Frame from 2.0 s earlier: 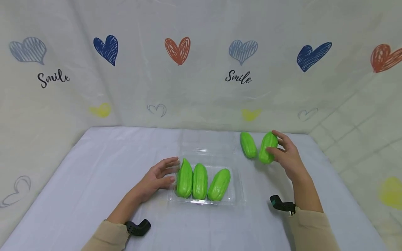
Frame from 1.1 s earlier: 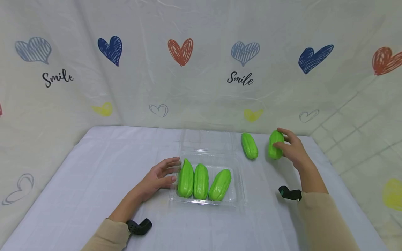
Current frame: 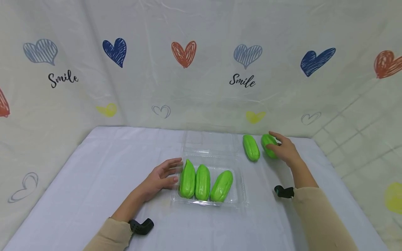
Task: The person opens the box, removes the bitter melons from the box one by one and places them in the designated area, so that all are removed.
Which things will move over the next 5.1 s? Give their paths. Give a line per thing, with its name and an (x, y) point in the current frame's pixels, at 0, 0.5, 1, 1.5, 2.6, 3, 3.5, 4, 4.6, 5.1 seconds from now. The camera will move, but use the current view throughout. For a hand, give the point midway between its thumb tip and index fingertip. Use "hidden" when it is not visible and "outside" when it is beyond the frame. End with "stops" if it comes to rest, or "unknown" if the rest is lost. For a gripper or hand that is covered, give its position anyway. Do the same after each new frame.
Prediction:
green bitter melon: (222, 186) (222, 186) (222, 186) (222, 186) (223, 188) (223, 187) (227, 177) (236, 168) (249, 160) (261, 157)
right hand: (275, 138) (277, 135) (250, 146) (231, 160) (217, 181) (216, 180) (222, 169) (234, 159) (249, 151) (263, 147)

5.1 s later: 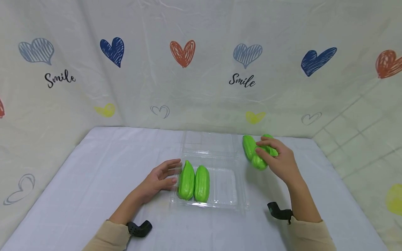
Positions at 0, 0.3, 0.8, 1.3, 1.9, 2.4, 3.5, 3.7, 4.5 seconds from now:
green bitter melon: (261, 158) (265, 157) (272, 157) (281, 156) (292, 158) (294, 157) (294, 150) (291, 149) (292, 147)
right hand: (263, 147) (267, 146) (273, 146) (285, 145) (296, 147) (297, 145) (293, 143) (292, 142) (285, 134)

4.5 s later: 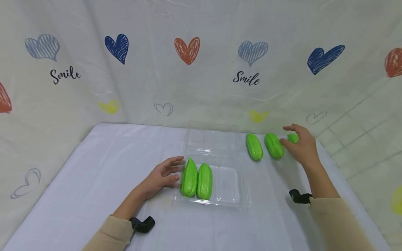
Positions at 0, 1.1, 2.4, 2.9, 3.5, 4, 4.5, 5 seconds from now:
green bitter melon: (205, 182) (205, 182) (212, 180) (217, 174) (231, 163) (245, 157) (257, 155) (265, 155)
right hand: (290, 133) (216, 171) (212, 190) (217, 185) (230, 173) (244, 164) (256, 161) (265, 159)

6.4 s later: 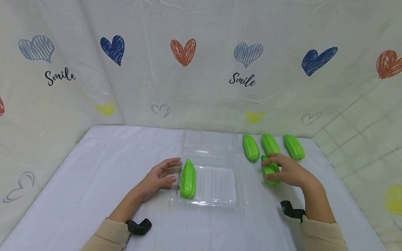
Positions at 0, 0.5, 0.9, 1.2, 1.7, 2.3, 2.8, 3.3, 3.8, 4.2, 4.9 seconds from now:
pointed green bitter melon: (188, 180) (188, 180) (188, 180) (188, 180) (188, 180) (188, 180) (188, 180) (188, 180) (188, 180) (189, 180) (196, 176)
right hand: (270, 173) (270, 171) (271, 158) (260, 151) (235, 160) (221, 163) (202, 167) (193, 180) (191, 185) (190, 189) (197, 185)

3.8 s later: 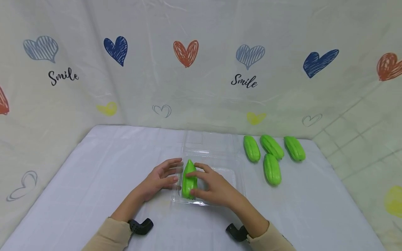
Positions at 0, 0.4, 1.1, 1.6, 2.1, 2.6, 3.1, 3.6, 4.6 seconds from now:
pointed green bitter melon: (190, 180) (190, 180) (197, 176) (207, 166) (224, 155) (231, 152) (244, 154) (259, 153) hidden
right hand: (193, 185) (192, 189) (198, 185) (208, 176) (225, 163) (233, 158) (247, 160) (261, 158) unknown

